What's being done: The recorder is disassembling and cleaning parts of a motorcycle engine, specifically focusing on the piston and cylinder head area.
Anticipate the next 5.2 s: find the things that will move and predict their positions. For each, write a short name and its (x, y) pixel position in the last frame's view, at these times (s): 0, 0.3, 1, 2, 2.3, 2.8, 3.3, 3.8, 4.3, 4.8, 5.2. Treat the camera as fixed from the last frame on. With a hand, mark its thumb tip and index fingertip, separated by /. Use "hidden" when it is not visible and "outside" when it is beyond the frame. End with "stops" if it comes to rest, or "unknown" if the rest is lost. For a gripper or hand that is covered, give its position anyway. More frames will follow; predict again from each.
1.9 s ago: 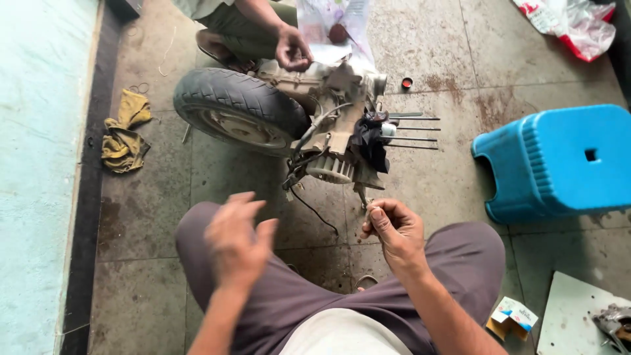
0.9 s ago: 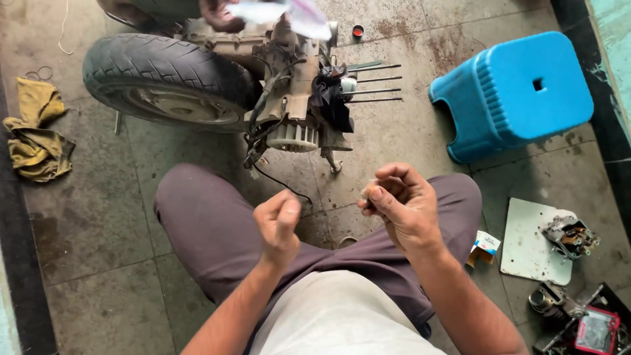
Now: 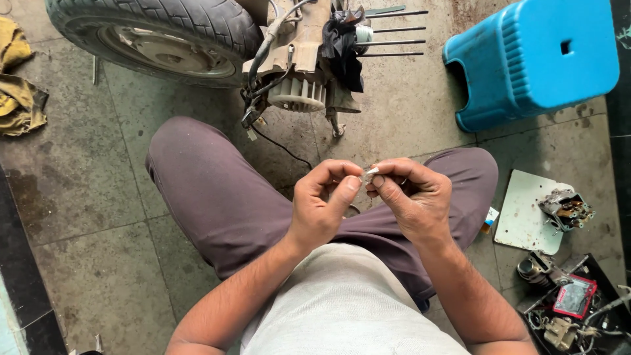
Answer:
tiny clear plastic packet: (367, 177) (349, 182) (318, 190) (338, 188) (332, 191) (336, 198) (339, 201) (340, 202) (350, 196) stops
left hand: (356, 183)/(359, 176) (323, 170)/(350, 165) (270, 158)/(330, 138) (325, 193)/(323, 189) (324, 195)/(321, 194) (330, 198)/(324, 196) (330, 201)/(326, 197) (336, 202)/(330, 200) (349, 201)/(343, 186) (345, 199)/(342, 185) (346, 196)/(346, 190)
right hand: (378, 180)/(377, 168) (361, 183)/(357, 172) (331, 187)/(327, 179) (344, 191)/(342, 185) (342, 198)/(345, 196) (342, 199)/(347, 194) (349, 200)/(351, 197) (345, 204)/(348, 197) (356, 193)/(357, 192) stops

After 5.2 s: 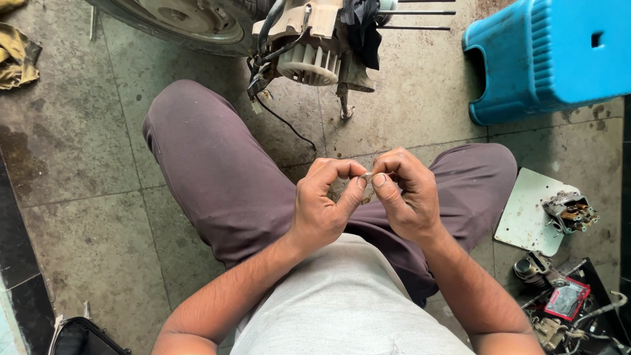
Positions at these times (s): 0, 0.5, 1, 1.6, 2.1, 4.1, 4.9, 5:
tiny clear plastic packet: (368, 177) (279, 149) hidden hidden hidden hidden hidden hidden
white plastic snack bag: hidden (134, 123) (134, 123) (134, 123) (134, 123) (206, 146) (154, 169) (154, 169)
orange snack piece: hidden hidden hidden hidden hidden hidden (302, 88) (350, 82)
left hand: (362, 180)/(362, 174) (266, 152)/(261, 147) (188, 216)/(191, 200) (277, 239)/(247, 206) (290, 109)/(269, 71) unknown
right hand: (376, 175)/(377, 176) (392, 171)/(395, 174) (408, 147)/(406, 155) (546, 135)/(537, 139) (463, 76)/(456, 79) (188, 140)/(194, 136) (310, 76)/(304, 77) (358, 74)/(349, 74)

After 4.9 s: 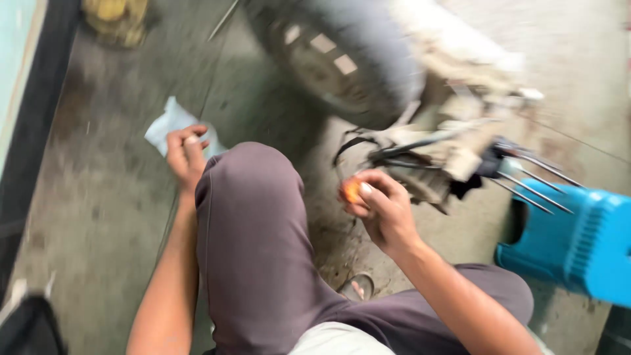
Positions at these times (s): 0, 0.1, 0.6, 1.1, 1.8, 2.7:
orange snack piece: (352, 191) (403, 218) hidden hidden hidden hidden
left hand: (192, 136)/(194, 134) (198, 125)/(200, 122) (559, 162)/(552, 158) (551, 186)/(542, 179) (555, 204)/(551, 203) (540, 272)/(539, 264)
right hand: (366, 186)/(359, 179) (416, 217)/(406, 207) outside outside outside (538, 288)/(540, 278)

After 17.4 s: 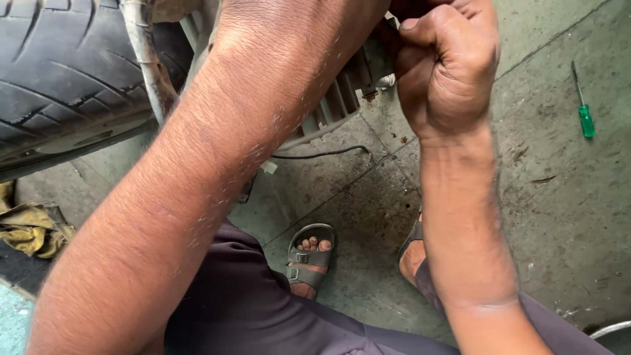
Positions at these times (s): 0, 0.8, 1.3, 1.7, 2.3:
green-handled screwdriver: (584, 108) (584, 108) (584, 108) (584, 108) (547, 118)
right hand: (417, 23)/(436, 47) outside/(422, 23) outside/(430, 11) (578, 114)/(574, 102) (538, 121)/(546, 114)

